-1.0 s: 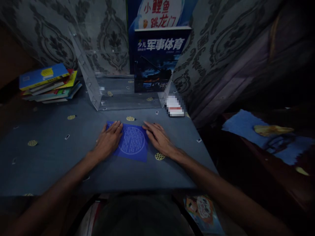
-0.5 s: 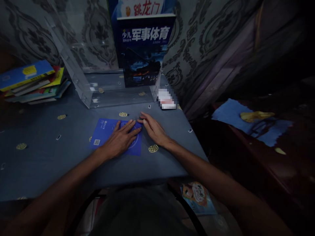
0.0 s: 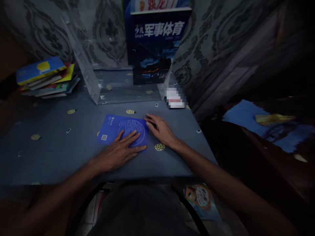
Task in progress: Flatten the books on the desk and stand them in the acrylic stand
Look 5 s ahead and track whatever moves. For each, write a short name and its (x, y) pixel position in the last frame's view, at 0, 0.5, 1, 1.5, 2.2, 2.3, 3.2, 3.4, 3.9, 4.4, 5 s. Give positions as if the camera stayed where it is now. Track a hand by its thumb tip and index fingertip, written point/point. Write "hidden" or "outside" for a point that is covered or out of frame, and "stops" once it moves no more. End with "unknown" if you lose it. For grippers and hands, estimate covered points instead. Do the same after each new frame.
dark blue notice booklet: (124, 132) (124, 132) (124, 132) (124, 132) (124, 132) (124, 132) (137, 107) (132, 127) (129, 128) stops
left hand: (135, 154)/(145, 148) (102, 154)/(108, 142) (103, 154)/(109, 143) (103, 154)/(108, 143) (117, 134)/(116, 123) (122, 128)/(120, 116) (116, 113)/(116, 113) (123, 141)/(125, 139) (121, 124)/(123, 119) (117, 122)/(121, 118) (120, 119)/(121, 116)
right hand: (146, 123)/(143, 115) (146, 125)/(141, 119) (110, 129)/(104, 125) (110, 144)/(103, 136) (136, 142)/(134, 127) (136, 144)/(134, 127) (177, 110)/(171, 102) (169, 115)/(162, 108) (138, 135)/(134, 127) (134, 127)/(135, 115) (146, 143)/(144, 136)

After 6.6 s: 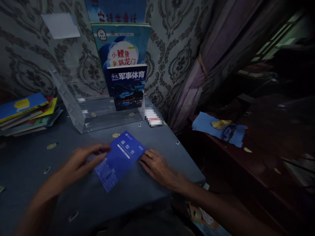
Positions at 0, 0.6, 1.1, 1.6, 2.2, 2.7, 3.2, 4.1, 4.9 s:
dark blue notice booklet: (117, 159) (119, 153) (118, 153) (118, 153) (118, 153) (118, 153) (118, 153) (116, 155) (121, 143)
right hand: (139, 161)/(138, 161) (133, 148)/(130, 142) (130, 141)/(126, 135) (128, 139)/(125, 133) (125, 143)/(124, 133) (126, 145)/(124, 136) (124, 178)/(116, 168) (127, 181)/(119, 165) (134, 146)/(136, 128)

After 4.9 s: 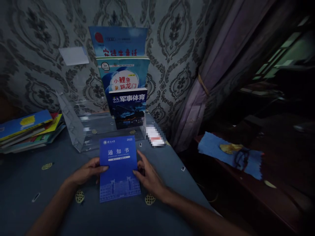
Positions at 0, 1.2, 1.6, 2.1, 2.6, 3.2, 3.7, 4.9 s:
dark blue notice booklet: (119, 167) (129, 101) (129, 108) stops
left hand: (109, 168)/(111, 170) (116, 108)/(119, 100) (115, 112)/(118, 107) (114, 114)/(116, 117) (115, 116)/(114, 119) (115, 117)/(114, 118) (115, 117)/(113, 118) (118, 105)/(115, 88)
right hand: (133, 171)/(136, 149) (145, 106)/(143, 106) (143, 110)/(142, 112) (144, 114)/(143, 116) (144, 112)/(143, 112) (144, 113)/(143, 114) (144, 112)/(144, 109) (138, 101)/(135, 87)

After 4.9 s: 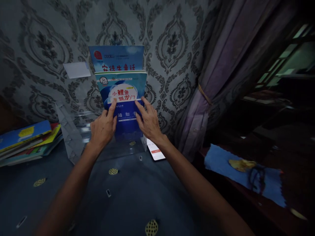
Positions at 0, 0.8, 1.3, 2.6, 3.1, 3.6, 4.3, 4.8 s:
light blue book with yellow patch: (22, 135) (22, 135) (22, 135) (22, 135) (22, 135) (21, 137) (14, 149) (26, 200)
left hand: (116, 117)/(114, 100) (114, 120)/(114, 100) (114, 124)/(102, 104) unknown
right hand: (137, 113)/(133, 100) (140, 122)/(135, 110) (139, 130)/(136, 123) (108, 198)/(101, 195) (110, 191)/(103, 190) (108, 186)/(108, 187) (107, 189)/(107, 189) (111, 191)/(106, 190)

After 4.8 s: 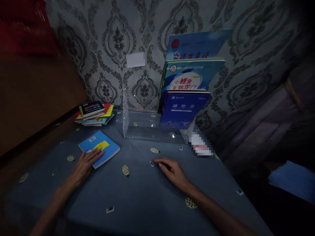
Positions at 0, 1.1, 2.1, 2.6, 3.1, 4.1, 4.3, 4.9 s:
light blue book with yellow patch: (99, 148) (153, 190) (178, 175) stops
left hand: (90, 160)/(103, 151) (126, 195)/(138, 182) (163, 171)/(161, 159) (163, 163)/(163, 153) (163, 162)/(163, 153) (190, 196)/(200, 193) (191, 205)/(204, 204) (192, 213)/(203, 204)
right hand: (158, 163)/(152, 162) (158, 165)/(153, 157) (180, 157)/(175, 150) (168, 162)/(159, 149) (177, 158)/(171, 148) (184, 154)/(176, 147) (183, 154)/(176, 147) (180, 157)/(174, 149)

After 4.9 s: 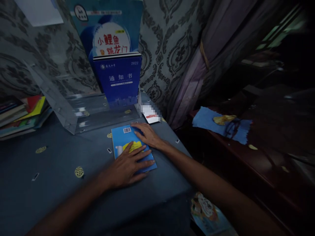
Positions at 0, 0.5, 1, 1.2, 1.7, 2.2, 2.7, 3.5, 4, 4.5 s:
light blue book with yellow patch: (132, 149) (132, 149) (132, 149) (132, 149) (132, 149) (132, 149) (131, 150) (135, 170) (137, 191) (136, 145)
left hand: (147, 175)/(154, 163) (147, 175)/(154, 163) (146, 174)/(154, 162) (147, 174)/(153, 161) (146, 175)/(151, 162) (132, 159)/(135, 149) (117, 153)/(121, 142) (117, 171)/(123, 155) (113, 180)/(124, 169) (117, 155)/(122, 148)
right hand: (135, 132)/(129, 126) (135, 132)/(129, 128) (136, 133)/(129, 129) (136, 133)/(129, 130) (142, 143)/(133, 136) (149, 166)/(139, 154) (147, 170)/(140, 155) (152, 202)/(145, 179) (165, 213)/(149, 208) (151, 148)/(149, 145)

